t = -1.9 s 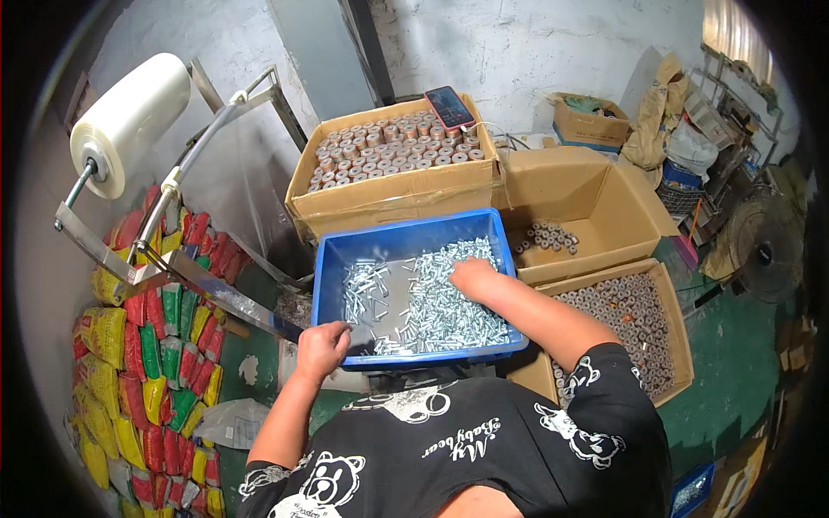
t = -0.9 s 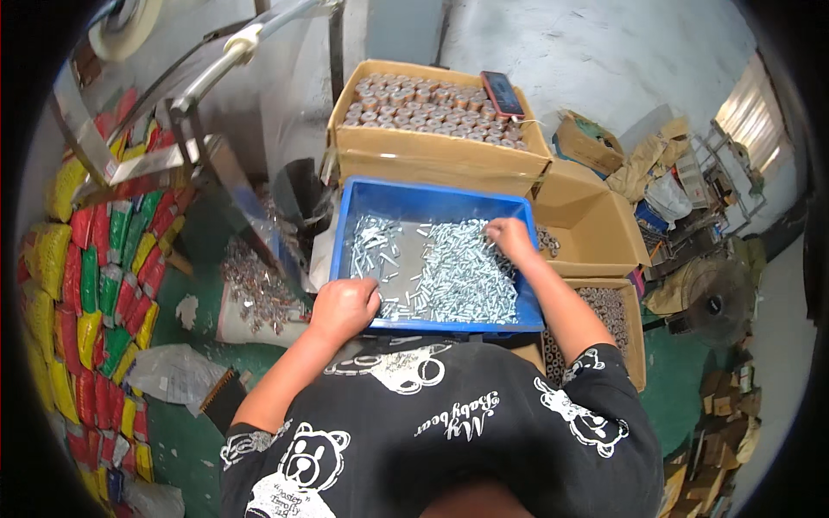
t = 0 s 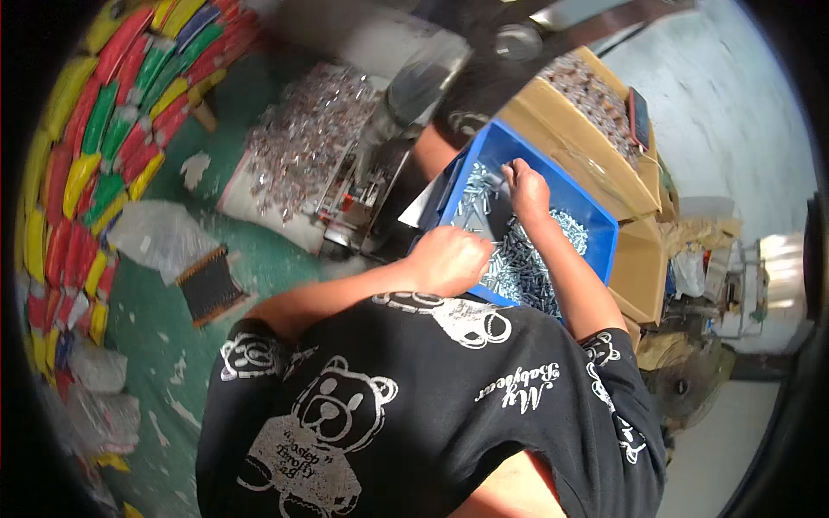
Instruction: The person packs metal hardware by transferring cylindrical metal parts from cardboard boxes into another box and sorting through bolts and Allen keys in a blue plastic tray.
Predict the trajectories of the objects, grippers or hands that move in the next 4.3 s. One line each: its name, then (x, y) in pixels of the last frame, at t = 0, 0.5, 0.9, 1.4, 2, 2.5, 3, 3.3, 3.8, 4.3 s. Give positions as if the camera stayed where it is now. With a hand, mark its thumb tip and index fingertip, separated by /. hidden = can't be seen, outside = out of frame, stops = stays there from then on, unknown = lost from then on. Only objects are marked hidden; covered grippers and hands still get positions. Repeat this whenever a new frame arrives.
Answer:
handful of silver bolts and Allen keys: (509, 174) (473, 103) hidden hidden hidden hidden hidden hidden hidden hidden
handful of cylindrical metal parts: hidden hidden hidden (600, 346) (593, 331) (632, 298) (606, 260) (590, 240) (582, 168) (556, 66)
left hand: (482, 261)/(471, 260) (474, 258)/(467, 254) (455, 236)/(454, 229) (450, 233)/(448, 229) (440, 238)/(439, 233) (444, 243)/(445, 239) (446, 260)/(448, 254) (455, 256)/(456, 251) (469, 256)/(461, 256) (470, 258)/(459, 259)
right hand: (505, 169)/(510, 172) (477, 113)/(482, 96) (617, 315)/(615, 306) (597, 345)/(600, 342) (592, 329)/(594, 332) (639, 288)/(633, 285) (563, 203)/(568, 189) (589, 229)/(583, 219) (580, 78)/(578, 68) (548, 70)/(558, 57)

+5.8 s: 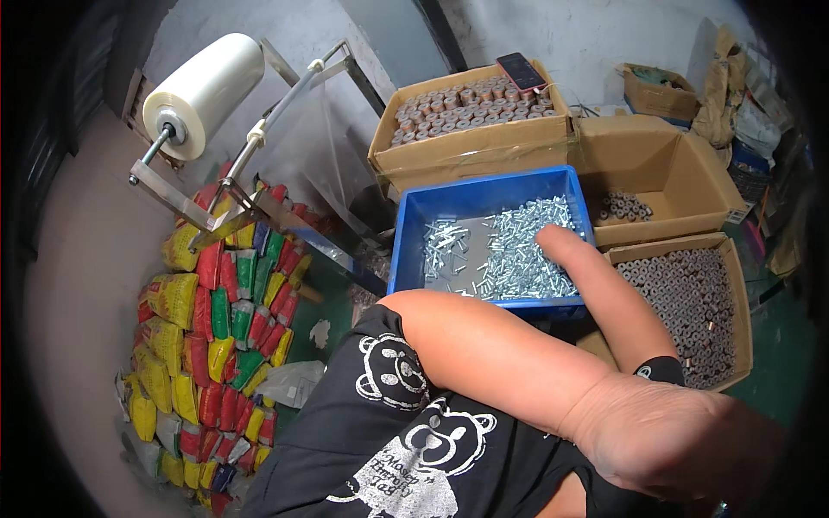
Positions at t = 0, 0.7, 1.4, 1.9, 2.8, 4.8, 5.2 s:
handful of silver bolts and Allen keys: hidden (555, 233) (480, 230) (472, 213) hidden hidden hidden
right hand: (549, 251)/(544, 249) (551, 231)/(555, 225) (483, 235)/(484, 229) (466, 217)/(469, 212) (673, 261)/(673, 255) (471, 111)/(460, 105) (417, 127)/(406, 117)

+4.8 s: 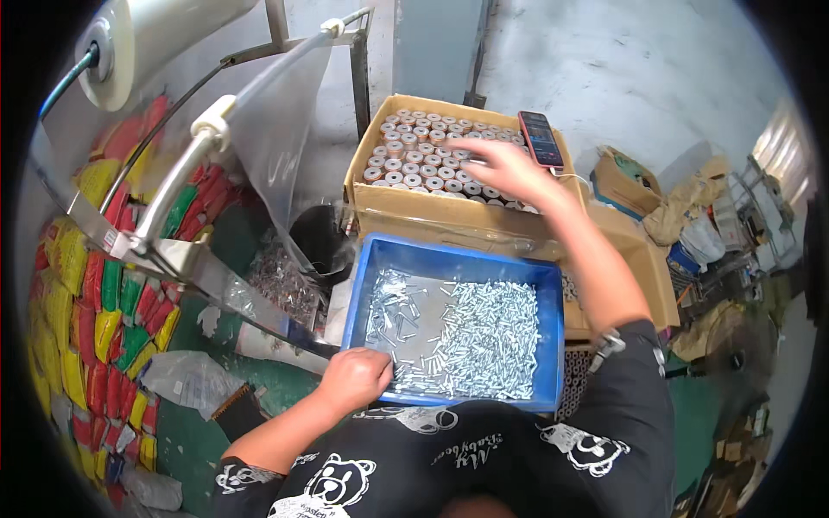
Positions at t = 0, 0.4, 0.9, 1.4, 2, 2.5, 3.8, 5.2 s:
handful of cylindrical metal parts: hidden (402, 143) (308, 222) hidden hidden hidden hidden hidden
left hand: (386, 370)/(378, 371) (393, 367)/(384, 370) (391, 365)/(380, 368) (382, 357)/(376, 355) (381, 356)/(373, 356) (393, 355)/(384, 355) (384, 359)/(378, 356) (380, 359)/(374, 355)
right hand: (488, 173)/(475, 156) (403, 153)/(392, 134) (307, 242)/(305, 214) (487, 335)/(477, 319) (481, 312)/(479, 311) (468, 274)/(466, 279) (523, 303)/(519, 287) (640, 378)/(646, 379)

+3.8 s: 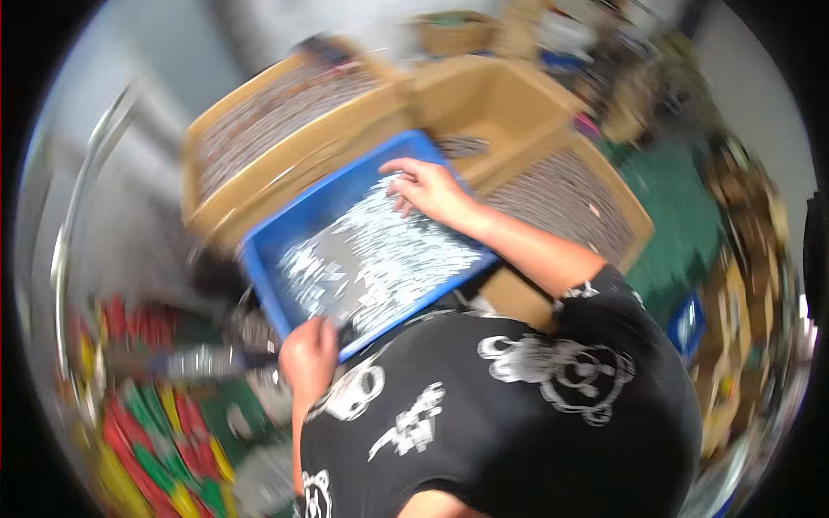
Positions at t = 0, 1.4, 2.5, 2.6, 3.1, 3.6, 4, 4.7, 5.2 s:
handful of cylindrical metal parts: hidden (590, 174) hidden hidden (466, 111) (453, 151) (445, 178) (453, 154) (278, 86)
left hand: (327, 325)/(323, 327) (325, 328)/(320, 329) (315, 327)/(311, 329) (318, 328)/(314, 330) (320, 337)/(318, 338) (325, 353)/(324, 350) (323, 351)/(323, 349) (329, 342)/(327, 340) (334, 330)/(331, 337)
right hand: (396, 183)/(384, 173) (587, 171)/(594, 168) (561, 185)/(562, 185) (582, 186)/(578, 180) (464, 112)/(461, 113) (473, 161)/(478, 160) (448, 184)/(445, 180) (436, 157)/(438, 159) (281, 91)/(275, 79)

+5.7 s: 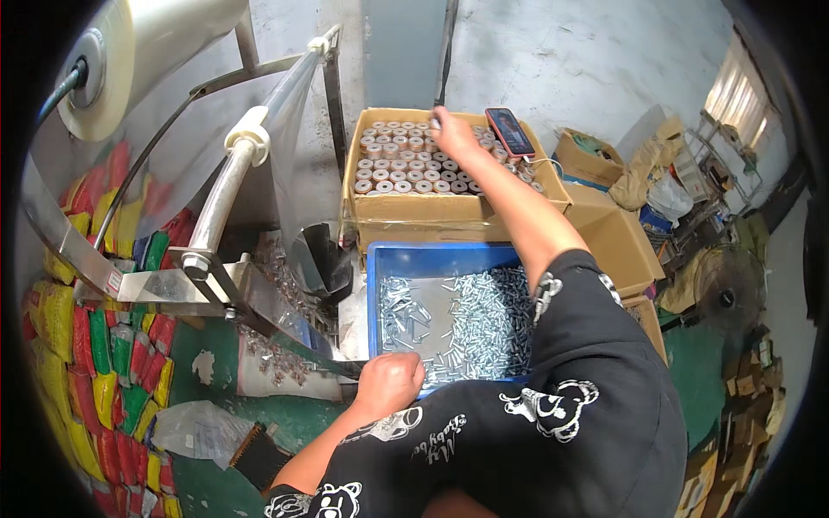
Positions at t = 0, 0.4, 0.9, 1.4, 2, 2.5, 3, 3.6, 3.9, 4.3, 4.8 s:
handful of cylindrical metal parts: (435, 123) (308, 239) hidden hidden hidden hidden hidden hidden hidden hidden hidden
handful of silver bolts and Allen keys: hidden hidden hidden hidden (482, 278) (412, 281) (362, 269) hidden hidden hidden hidden
left hand: (417, 365)/(409, 373) (417, 362)/(407, 368) (406, 360)/(398, 361) (404, 357)/(395, 357) (415, 357)/(405, 360) (427, 364)/(420, 367) (424, 363)/(417, 367) (402, 359)/(398, 359) (401, 356)/(396, 352) (399, 360)/(394, 357) (389, 371)/(386, 371)
right hand: (430, 135)/(427, 122) (310, 255)/(304, 236) (493, 322)/(480, 308) (482, 301)/(481, 300) (473, 267)/(472, 273) (418, 283)/(416, 279) (356, 257)/(350, 258) (570, 299)/(561, 292) (617, 339)/(620, 336) (613, 340)/(613, 336) (534, 234)/(532, 235)

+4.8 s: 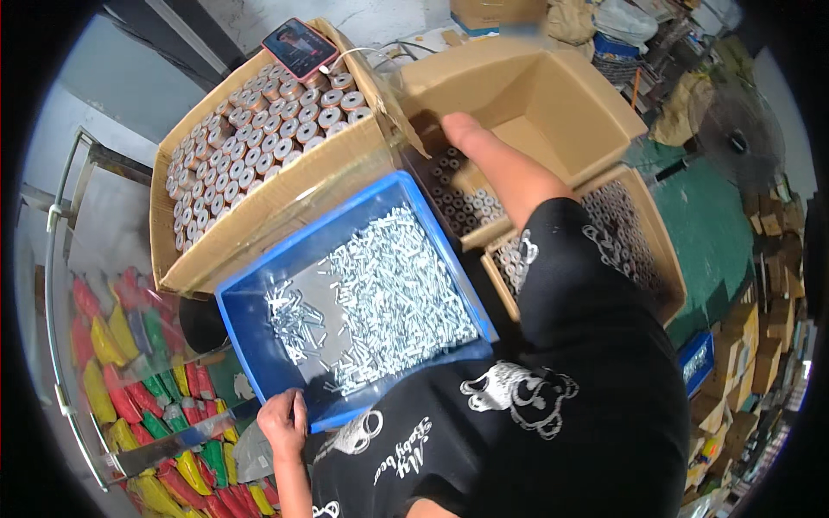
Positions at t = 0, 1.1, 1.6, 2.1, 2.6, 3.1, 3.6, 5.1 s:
handful of cylindrical metal parts: hidden (489, 163) (487, 142) (479, 87) (246, 120) (171, 272) hidden hidden
left hand: (297, 397)/(296, 396) (296, 410)/(297, 409) (297, 409)/(297, 407) (305, 395)/(303, 399) (315, 389)/(311, 394) (312, 390)/(310, 395) (308, 384)/(305, 385) (308, 381)/(307, 383)
right hand: (443, 125)/(443, 125) (485, 170)/(486, 169) (503, 213)/(513, 203) (443, 84)/(445, 96) (244, 125)/(251, 103) (164, 285)/(176, 257) (320, 296)/(311, 280) (413, 260)/(401, 254)

